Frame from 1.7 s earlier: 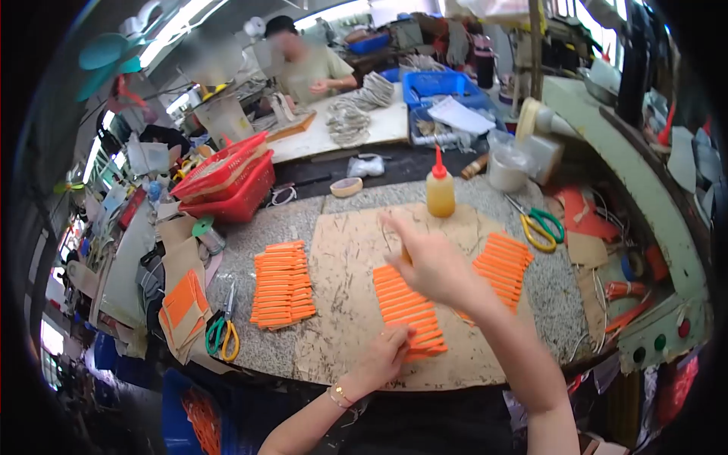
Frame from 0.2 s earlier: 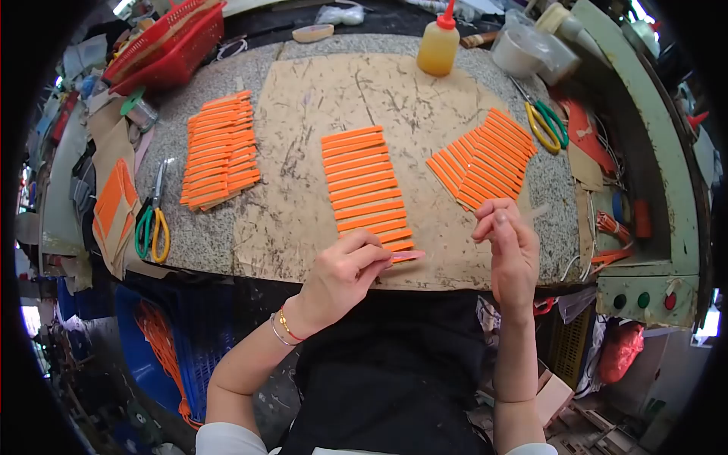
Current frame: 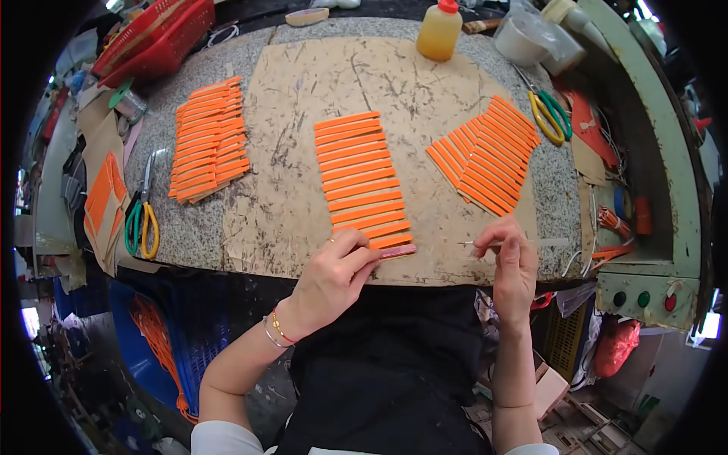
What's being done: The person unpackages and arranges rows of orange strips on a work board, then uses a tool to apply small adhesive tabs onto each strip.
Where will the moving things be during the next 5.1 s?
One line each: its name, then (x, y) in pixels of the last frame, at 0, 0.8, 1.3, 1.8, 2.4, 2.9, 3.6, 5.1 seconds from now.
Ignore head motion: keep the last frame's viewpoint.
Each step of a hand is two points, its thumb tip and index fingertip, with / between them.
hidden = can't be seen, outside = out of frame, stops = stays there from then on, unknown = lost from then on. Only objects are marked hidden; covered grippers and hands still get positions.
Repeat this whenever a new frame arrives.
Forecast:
small pink template strip: (395, 251) (377, 254) (389, 241) (376, 243) (387, 229) (376, 231) (375, 220) (378, 198)
clear pen with yellow grip: (519, 242) (419, 264) (488, 239) (414, 250) (448, 220) (420, 232) (420, 213) (458, 172)
left hand: (374, 263)/(378, 255) (362, 267)/(373, 255) (363, 254)/(374, 244) (363, 257)/(371, 245) (363, 243)/(371, 233) (364, 243)/(369, 233) (360, 231)/(368, 222) (354, 206)/(362, 199)
right hand: (499, 235)/(479, 245) (388, 258)/(389, 256) (454, 233)/(449, 236) (383, 248)/(388, 242) (414, 220)/(416, 221) (386, 234)/(390, 228) (391, 214)/(397, 212) (427, 171)/(424, 174)

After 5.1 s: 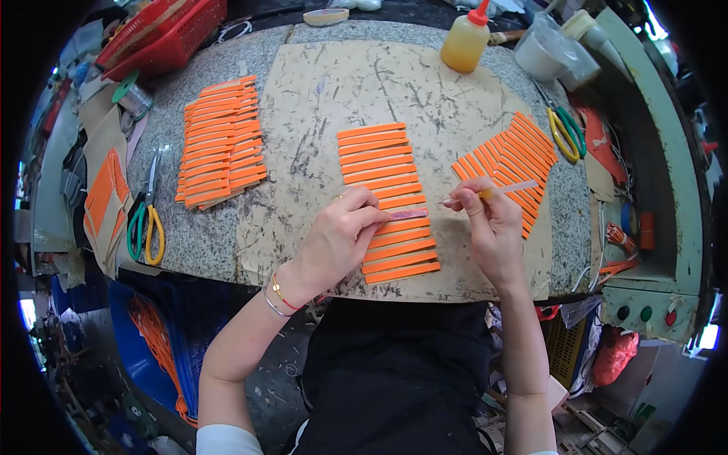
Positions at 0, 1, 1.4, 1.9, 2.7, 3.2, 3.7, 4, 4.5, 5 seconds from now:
small pink template strip: (406, 215) (405, 201) (392, 203) (400, 190) (396, 180) (381, 182) (390, 171) (382, 172) (392, 160) (393, 160)
clear pen with yellow grip: (489, 193) (476, 178) (426, 193) (476, 166) (477, 149) (409, 167) (430, 152) (408, 156) (443, 133) (429, 128)
left hand: (381, 222)/(389, 216) (380, 210)/(389, 203) (381, 212)/(386, 206) (376, 199)/(383, 193) (372, 188)/(380, 181) (373, 189)/(379, 185) (372, 178)/(379, 173) (373, 178)/(378, 173) (369, 168)/(374, 164) (365, 163)/(372, 158)
right hand: (459, 192)/(455, 194) (449, 178)/(446, 180) (402, 196)/(407, 195) (446, 168)/(444, 171) (450, 149)/(444, 155) (389, 173)/(393, 169) (411, 154)/(412, 158) (392, 158)/(394, 157) (417, 135)/(417, 137) (406, 129)/(404, 133)

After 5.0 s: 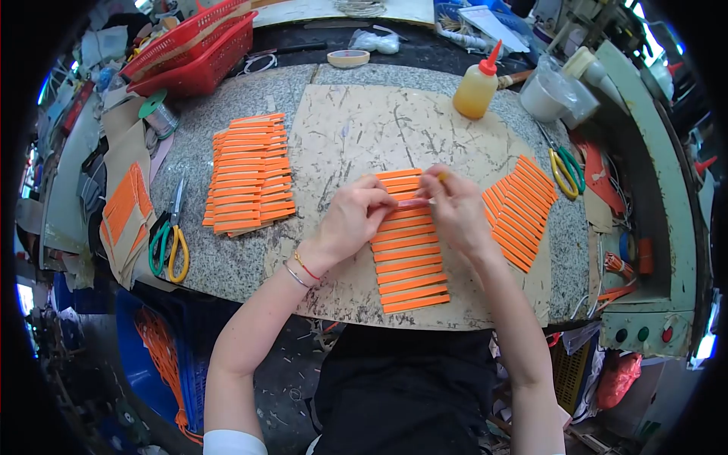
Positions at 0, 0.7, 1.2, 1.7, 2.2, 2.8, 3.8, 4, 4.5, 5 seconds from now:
small pink template strip: (411, 204) (402, 197) (405, 188) (398, 189) (404, 180) (393, 176) (394, 172) (350, 160) (312, 260) (223, 191)
clear pen with yellow grip: (444, 176) (427, 180) (467, 157) (421, 174) (456, 151) (413, 159) (413, 147) hidden hidden hidden
sheet of orange strips: (405, 239) (405, 239) (405, 239) (405, 239) (405, 239) (405, 239) (405, 239) (404, 241) (511, 202) (519, 205)
sheet of orange strips: (239, 177) (239, 177) (239, 177) (239, 177) (239, 177) (239, 177) (239, 177) (239, 177) (239, 177) (252, 167)
left hand: (386, 206)/(392, 201) (386, 202)/(393, 198) (383, 191)/(390, 189) (383, 192)/(390, 189) (381, 184)/(388, 183) (381, 185)/(388, 181) (381, 176)/(387, 174) (335, 174)/(338, 159) (290, 274)/(294, 271) (210, 204)/(212, 207)
right hand: (424, 177)/(421, 180) (410, 181)/(413, 182) (446, 157)/(442, 164) (404, 176)/(406, 175) (438, 151)/(435, 156) (402, 163)/(401, 167) (399, 152)/(401, 157) (391, 166)/(391, 158) (542, 152)/(540, 134) (250, 234)/(235, 195)

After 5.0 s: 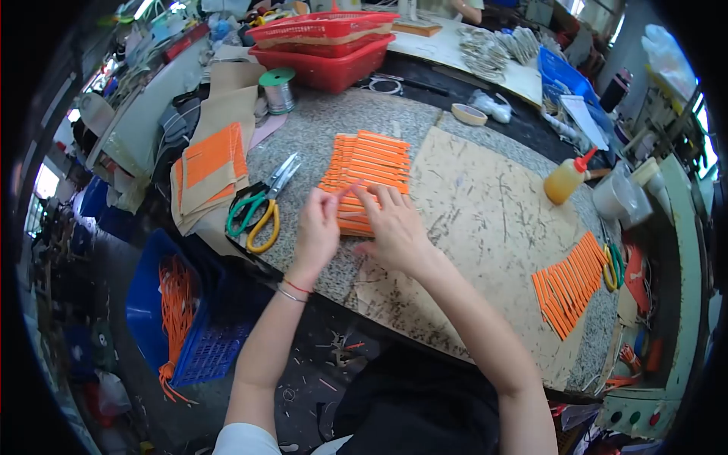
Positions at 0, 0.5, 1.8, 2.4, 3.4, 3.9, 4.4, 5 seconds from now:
small pink template strip: (347, 190) (345, 163) (463, 222) (496, 312) (490, 350) (490, 351) (492, 342) (497, 334)
clear pen with yellow grip: hidden hidden (484, 368) (526, 356) (526, 357) (530, 357) (532, 352) (554, 347)
sheet of orange strips: (374, 180) (384, 178) (483, 298) (489, 299) stops
left hand: (331, 197)/(329, 200) (330, 170)/(335, 175) (445, 224)/(446, 230) (474, 309)/(482, 305) (468, 356)/(481, 349) (467, 353)/(480, 348) (472, 345)/(483, 341) (474, 339)/(486, 334)
right hand: (361, 238)/(364, 199) (395, 220)/(393, 202) (493, 359)/(487, 337) (513, 346)/(524, 328) (507, 352)/(509, 352) (508, 351)/(507, 348) (514, 345)/(514, 344) (540, 339)/(531, 341)

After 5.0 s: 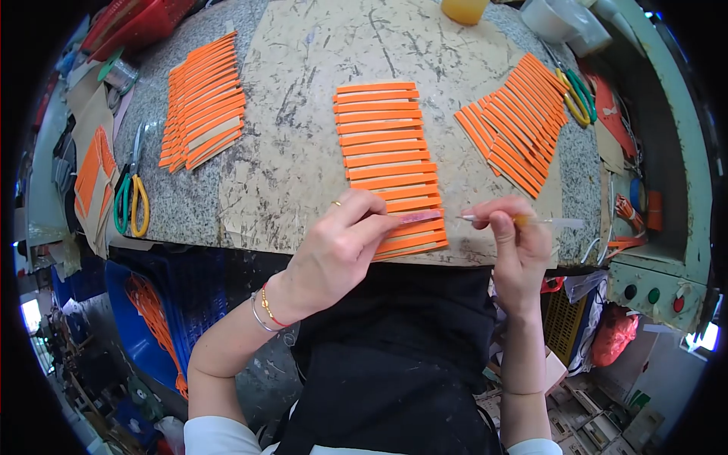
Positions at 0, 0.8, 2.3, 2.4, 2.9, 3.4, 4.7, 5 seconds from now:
small pink template strip: (419, 216) (416, 216) (414, 204) (413, 190) (405, 194) (410, 177) (416, 168) (403, 168)
clear pen with yellow grip: (521, 220) (482, 206) (487, 194) (528, 188) (458, 188) (512, 169) (518, 159) (451, 161)
left hand: (385, 233)/(398, 221) (387, 228)/(399, 219) (386, 214)/(392, 208) (378, 207)/(389, 197) (383, 206)/(394, 199) (375, 189)/(385, 181) (387, 179)/(394, 171) (385, 180)/(395, 173)
right hand: (491, 209)/(479, 215) (440, 207)/(439, 209) (444, 190)/(445, 191) (487, 177)/(482, 178) (427, 186)/(430, 187) (472, 162)/(466, 167) (489, 151)/(483, 156) (424, 159)/(427, 160)

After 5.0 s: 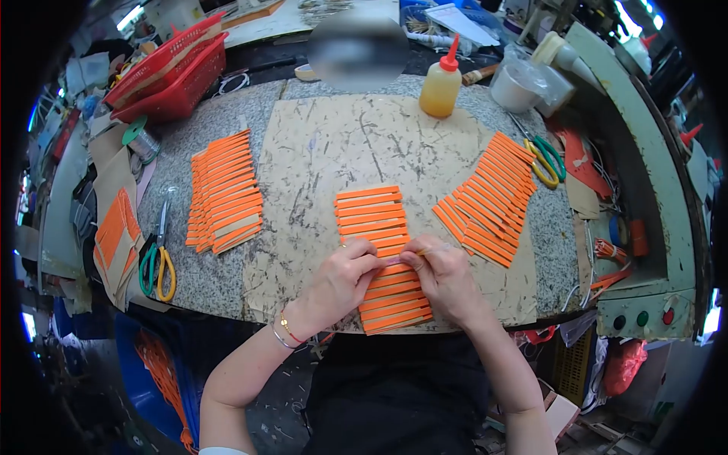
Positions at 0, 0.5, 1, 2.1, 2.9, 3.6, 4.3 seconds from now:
small pink template strip: (390, 260) (391, 251) (388, 252) (385, 243) (385, 233) (382, 235) (382, 225)
clear pen with yellow grip: (425, 253) (470, 230) (420, 244) (417, 232) (457, 210) (418, 215) (409, 212)
left hand: (376, 270)/(384, 265) (368, 262)/(373, 255) (371, 261)/(381, 254) (367, 252)/(374, 246) (363, 242)/(369, 238) (364, 241)/(366, 239) (364, 232)/(367, 230)
right hand: (405, 254)/(407, 254) (446, 228)/(438, 232) (404, 240)/(405, 242) (399, 233)/(401, 235) (431, 209)/(426, 214) (399, 212)/(397, 220) (397, 210)/(396, 214)

